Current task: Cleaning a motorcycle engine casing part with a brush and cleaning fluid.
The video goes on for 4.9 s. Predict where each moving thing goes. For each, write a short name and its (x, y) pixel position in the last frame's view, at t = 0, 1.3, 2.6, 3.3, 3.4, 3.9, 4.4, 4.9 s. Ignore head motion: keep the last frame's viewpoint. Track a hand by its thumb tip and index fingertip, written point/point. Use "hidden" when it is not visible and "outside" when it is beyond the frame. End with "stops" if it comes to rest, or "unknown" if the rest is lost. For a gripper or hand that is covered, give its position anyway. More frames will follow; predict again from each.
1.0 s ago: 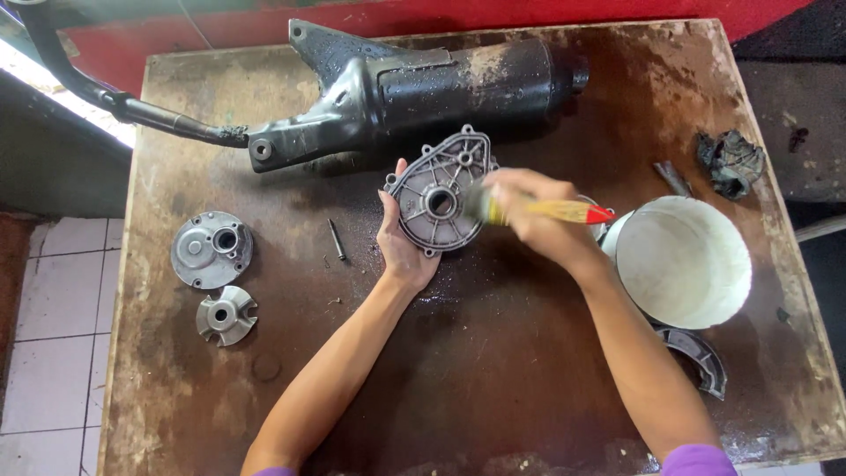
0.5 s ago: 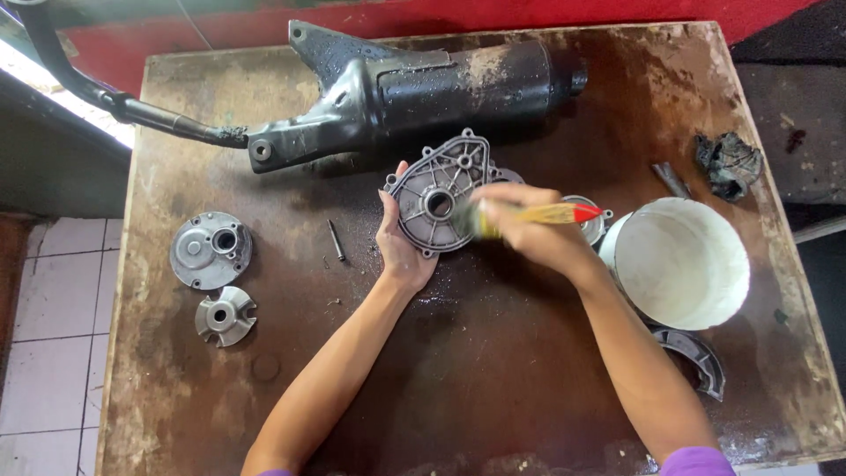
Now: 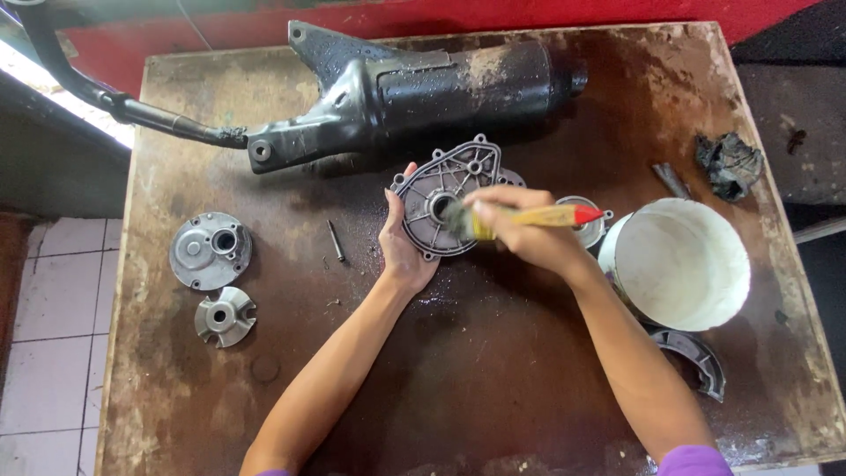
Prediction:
ribbed metal engine casing cover: (447, 198) (462, 204) (450, 199) (445, 193) (447, 195) (452, 193) (462, 200) (464, 201)
wooden paintbrush with red tip: (522, 217) (512, 223) (529, 224) (524, 232) (524, 230) (504, 237) (492, 237) (503, 224)
left hand: (384, 187)/(416, 160) (404, 191)/(436, 169) (388, 189)/(417, 162) (381, 191)/(408, 160) (382, 189)/(409, 158) (387, 188)/(417, 158) (398, 189)/(430, 163) (404, 191)/(433, 166)
right hand: (475, 215)/(463, 209) (479, 184)/(466, 178) (492, 203)/(481, 188) (492, 207)/(478, 197) (480, 236)/(462, 229) (460, 244)/(445, 236) (451, 233)/(437, 218) (468, 206)/(455, 192)

